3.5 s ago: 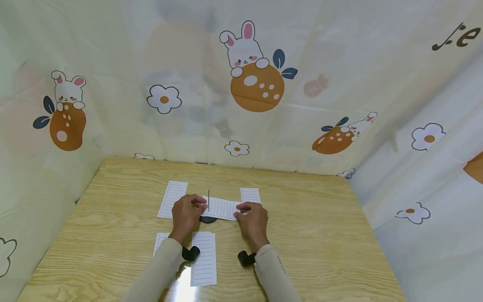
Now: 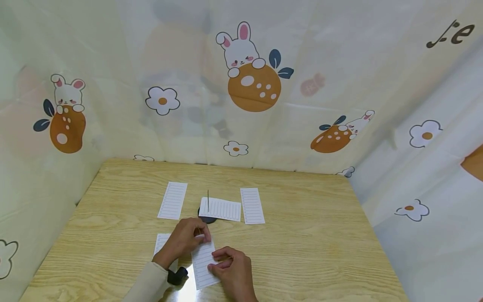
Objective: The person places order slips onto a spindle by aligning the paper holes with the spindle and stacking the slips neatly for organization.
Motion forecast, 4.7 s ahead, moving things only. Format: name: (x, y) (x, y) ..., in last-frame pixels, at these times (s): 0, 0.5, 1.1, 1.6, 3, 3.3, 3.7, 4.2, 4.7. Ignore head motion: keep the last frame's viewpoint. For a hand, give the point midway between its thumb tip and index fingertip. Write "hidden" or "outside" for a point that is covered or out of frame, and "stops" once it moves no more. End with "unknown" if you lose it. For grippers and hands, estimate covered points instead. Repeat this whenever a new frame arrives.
white lined order slip: (205, 261) (205, 258) (208, 250) (214, 239) (222, 208) (223, 201) (224, 191) (224, 185) (223, 187)
left hand: (215, 236) (212, 234) (211, 229) (212, 223) (213, 201) (213, 195) (214, 187) (215, 180) (216, 181)
right hand: (219, 257) (221, 257) (220, 260) (228, 251) (243, 211) (244, 202) (245, 193) stops

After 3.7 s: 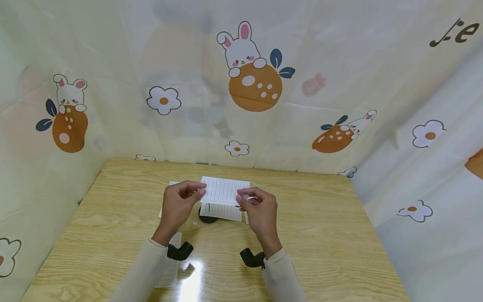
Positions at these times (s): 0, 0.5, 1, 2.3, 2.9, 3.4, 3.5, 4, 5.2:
white lined order slip: (225, 191) (225, 185) (224, 186) (222, 201) (222, 206) stops
left hand: (215, 187) (216, 180) (217, 181) (217, 195) (217, 200) (217, 200) (217, 200) (211, 202) (196, 215)
right hand: (245, 193) (245, 187) (244, 190) (242, 202) (242, 206) (243, 206) (244, 206) (248, 206) (218, 225)

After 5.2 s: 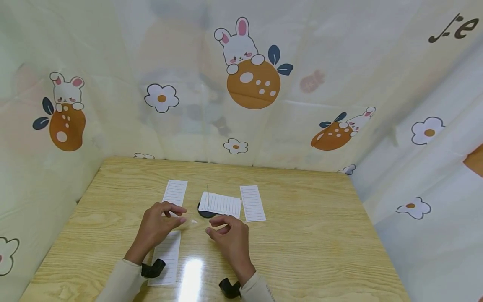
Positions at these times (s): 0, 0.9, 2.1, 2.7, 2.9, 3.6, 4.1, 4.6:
left hand: (195, 213) (187, 222) (184, 230) (183, 231) (183, 232) (182, 233) (179, 231) (179, 226)
right hand: (217, 222) (193, 244) (174, 269) (175, 269) (175, 268) (177, 266) stops

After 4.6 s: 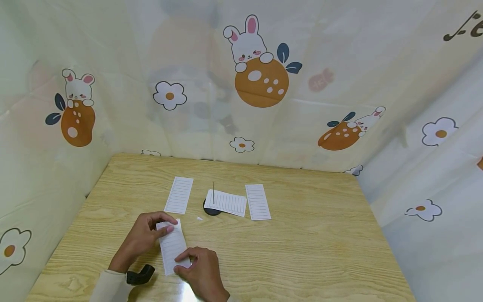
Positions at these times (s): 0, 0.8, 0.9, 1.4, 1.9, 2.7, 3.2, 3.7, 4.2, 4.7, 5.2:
white lined order slip: (174, 247) (183, 234) (185, 233) (192, 225) (198, 219) (207, 206) (214, 198) (219, 190) (224, 183) (227, 179) (228, 180)
left hand: (185, 223) (181, 217) (182, 217) (187, 215) (192, 209) (200, 198) (204, 191) (209, 183) (215, 176) (219, 171) (220, 172)
right hand: (185, 261) (203, 244) (207, 240) (218, 228) (224, 221) (233, 208) (239, 201) (244, 192) (248, 185) stops

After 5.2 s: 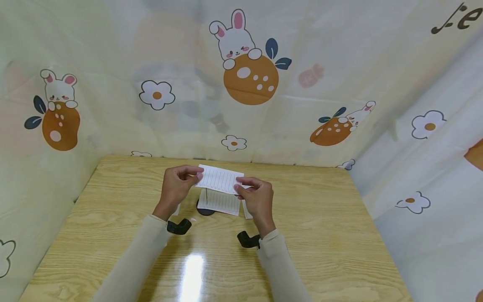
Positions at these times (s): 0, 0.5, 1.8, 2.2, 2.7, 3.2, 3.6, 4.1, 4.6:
white lined order slip: (220, 180) (220, 181) (221, 196) (222, 200) (222, 200) (222, 200) (213, 198) stops
left hand: (212, 172) (213, 173) (215, 188) (217, 192) (217, 192) (213, 193) (217, 195) (236, 197) (255, 194)
right hand: (244, 182) (243, 184) (243, 196) (242, 199) (242, 200) (246, 201) (251, 199) (260, 199) (266, 202)

